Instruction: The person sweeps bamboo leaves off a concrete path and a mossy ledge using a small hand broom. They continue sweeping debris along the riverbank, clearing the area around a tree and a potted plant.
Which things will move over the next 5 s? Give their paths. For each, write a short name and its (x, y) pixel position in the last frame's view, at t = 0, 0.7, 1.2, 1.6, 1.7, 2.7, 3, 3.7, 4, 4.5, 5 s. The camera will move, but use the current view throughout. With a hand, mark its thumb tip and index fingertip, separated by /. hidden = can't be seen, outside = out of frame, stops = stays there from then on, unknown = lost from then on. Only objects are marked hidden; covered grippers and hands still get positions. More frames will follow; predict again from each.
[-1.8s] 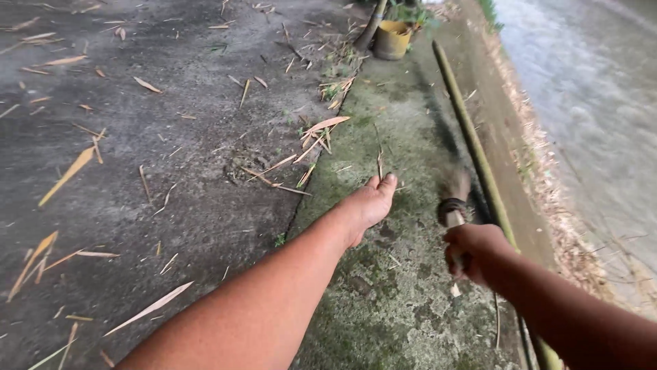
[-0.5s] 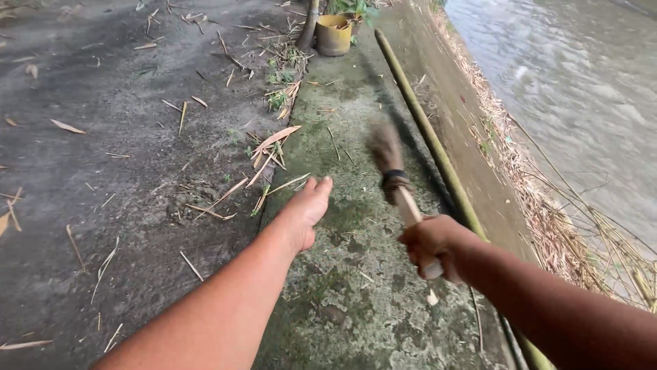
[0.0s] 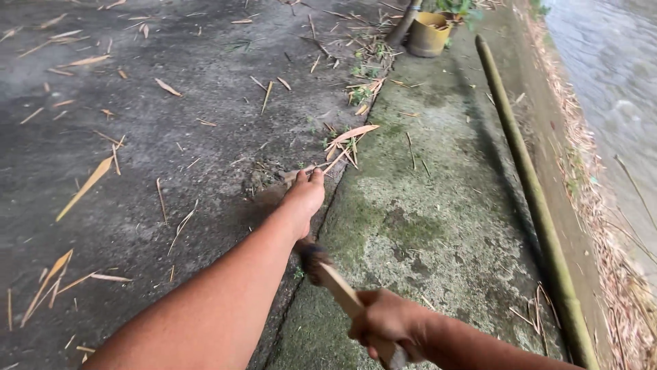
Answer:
small hand broom with wooden handle: (314, 259) (488, 220) (372, 240) (457, 212) (477, 217) (341, 196) (438, 174) (325, 150) (378, 165) (281, 167) (421, 185)
long dry tan bamboo leaf: (353, 134) (353, 134) (353, 134) (353, 134) (353, 134) (353, 134) (353, 134) (312, 96) (308, 87) stops
left hand: (317, 170)/(303, 171) (344, 169)/(324, 167) (365, 191)/(345, 189) (394, 166)/(373, 165) (394, 165)/(372, 163) (350, 147)/(336, 145) (333, 145)/(318, 145) (358, 162)/(376, 184) (411, 199)/(417, 210) (326, 190)/(342, 199) (441, 218)/(448, 232)
right hand: (353, 337)/(358, 314) (486, 267)/(490, 273) (414, 300)/(400, 281) (500, 302)/(495, 279) (504, 300)/(506, 282) (396, 261)/(392, 239) (447, 237)/(453, 228) (357, 188)/(351, 187) (388, 215)/(393, 212) (328, 205)/(318, 192) (410, 221)/(409, 220)

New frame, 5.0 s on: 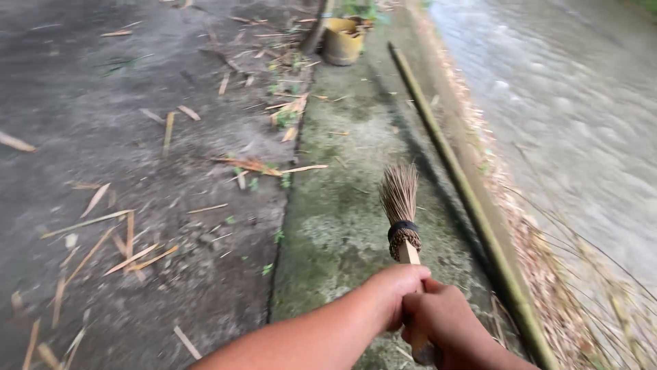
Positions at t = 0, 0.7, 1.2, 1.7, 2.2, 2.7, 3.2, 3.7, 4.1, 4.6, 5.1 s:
small hand broom with wooden handle: (404, 238) (317, 237) (370, 242) (356, 198) (329, 207) (322, 176) (367, 160) (314, 167) (428, 145) (330, 161) (344, 132)
long dry tan bamboo leaf: (249, 165) (316, 159) (294, 150) (294, 150) (294, 150) (71, 190) (97, 189) stops
left hand: (431, 274)/(439, 288) (356, 259)/(375, 267) (375, 276)/(383, 290) (377, 233)/(381, 245) (358, 229)/(369, 236) (357, 208)/(365, 218) (387, 187)/(387, 192) (348, 187)/(358, 198) (438, 178)/(444, 193) (357, 182)/(367, 189) (372, 169)/(379, 179)
right hand: (404, 300)/(400, 292) (388, 308)/(364, 282) (367, 302)/(366, 288) (366, 260)/(359, 245) (360, 255)/(351, 249) (354, 241)/(347, 222) (380, 193)/(380, 195) (375, 214)/(351, 199) (426, 184)/(423, 182) (361, 193)/(350, 189) (367, 182)/(362, 174)

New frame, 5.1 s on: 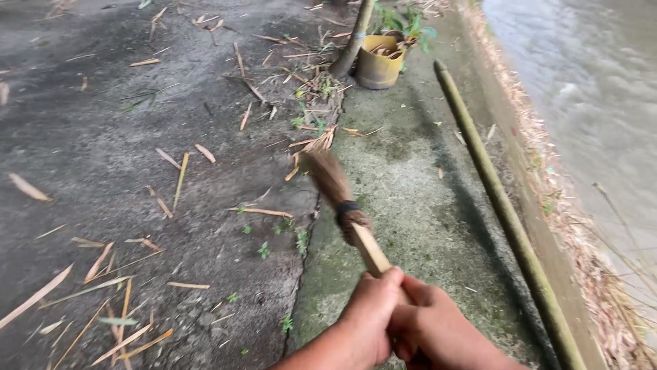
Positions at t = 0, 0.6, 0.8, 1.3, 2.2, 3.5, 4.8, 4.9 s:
small hand broom with wooden handle: (352, 219) (309, 215) (257, 218) (423, 187) (396, 215) (347, 180) (304, 167) (330, 169)
left hand: (390, 265)/(399, 277) (347, 234)/(361, 237) (316, 237)/(335, 243) (454, 234)/(462, 250) (430, 255)/(450, 267) (372, 201)/(381, 211) (348, 199)/(364, 208) (372, 208)/(386, 217)
right hand: (381, 317)/(376, 287) (353, 266)/(341, 250) (329, 279)/(311, 250) (430, 253)/(425, 243) (454, 293)/(432, 268) (366, 220)/(362, 216) (349, 223)/(340, 202) (363, 234)/(361, 211)

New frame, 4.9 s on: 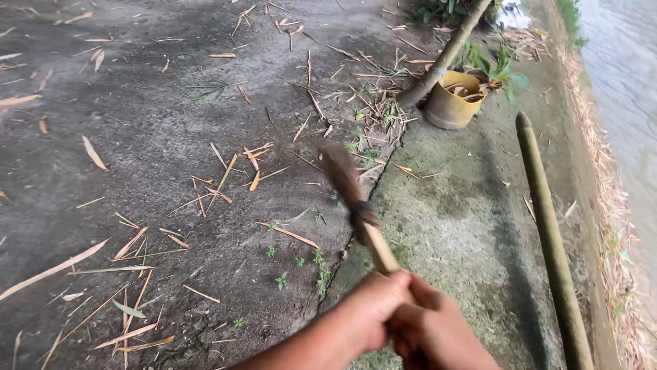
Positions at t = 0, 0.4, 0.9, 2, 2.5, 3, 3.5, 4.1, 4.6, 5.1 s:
small hand broom with wooden handle: (364, 218) (390, 240) (414, 209) (347, 184) (453, 187) (354, 179) (356, 188) (382, 186) (354, 175) (418, 153)
left hand: (405, 272)/(420, 286) (420, 268)/(426, 279) (447, 264)/(457, 276) (396, 225)/(403, 234) (466, 208)/(467, 219) (397, 213)/(411, 225) (376, 210)/(388, 219) (401, 220)/(414, 232) (385, 208)/(403, 220) (425, 176)/(435, 190)
right hand: (392, 315)/(393, 278) (403, 293)/(398, 289) (459, 312)/(441, 268) (416, 262)/(394, 226) (453, 216)/(450, 217) (398, 239)/(383, 217) (381, 228)/(368, 220) (396, 242)/(391, 236) (413, 236)/(384, 213) (418, 188)/(413, 185)

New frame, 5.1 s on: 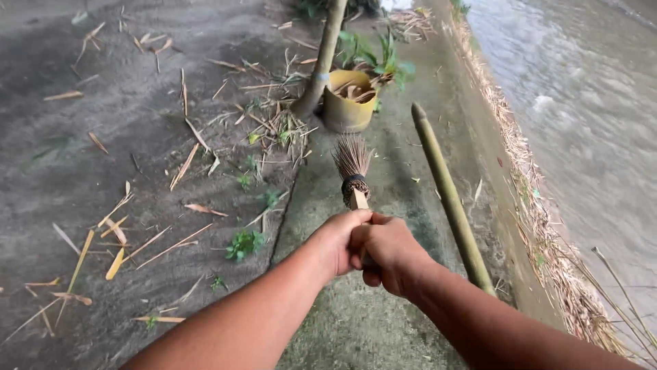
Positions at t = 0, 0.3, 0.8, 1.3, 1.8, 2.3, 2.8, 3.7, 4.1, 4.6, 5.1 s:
small hand broom with wooden handle: (355, 189) (300, 208) (245, 199) (232, 222) (268, 192) (261, 233) (253, 251) (208, 307) outside (179, 311) (200, 367)
left hand: (369, 212)/(382, 226) (330, 233)/(342, 239) (292, 229)/(305, 242) (276, 242)/(287, 248) (303, 223)/(319, 239) (287, 238)/(308, 242) (267, 266)/(282, 276) (189, 312)/(209, 315) (115, 354)/(148, 353) (207, 325)/(222, 328) outside
right hand: (353, 240)/(350, 233) (324, 261)/(314, 247) (261, 266)/(264, 244) (261, 277)/(253, 266) (283, 262)/(279, 242) (294, 273)/(285, 265) (261, 312)/(258, 307) outside outside outside outside

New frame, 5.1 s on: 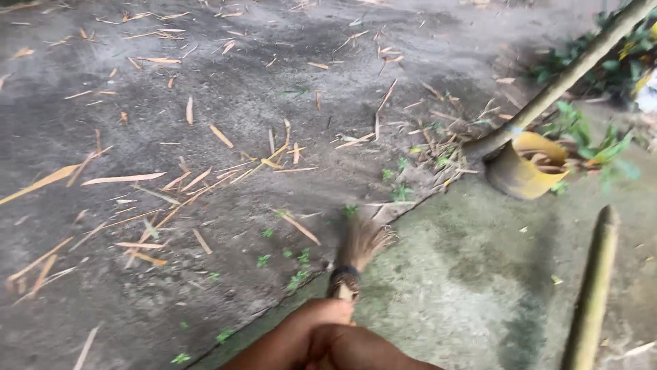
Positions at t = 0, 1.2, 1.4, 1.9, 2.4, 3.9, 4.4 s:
small hand broom with wooden handle: (345, 282) (504, 249) (500, 235) (502, 209) (407, 170) (530, 164) (439, 166)
left hand: (324, 339)/(330, 347) (526, 298)/(526, 308) (514, 276)/(514, 290) (511, 247)/(500, 256) (446, 198)/(449, 209) (551, 201)/(548, 207) (465, 197)/(466, 208)
right hand: (324, 336)/(323, 339) (503, 326)/(510, 332) (487, 297)/(498, 303) (478, 248)/(483, 252) (436, 212)/(445, 215) (534, 204)/(538, 207) (453, 204)/(456, 210)

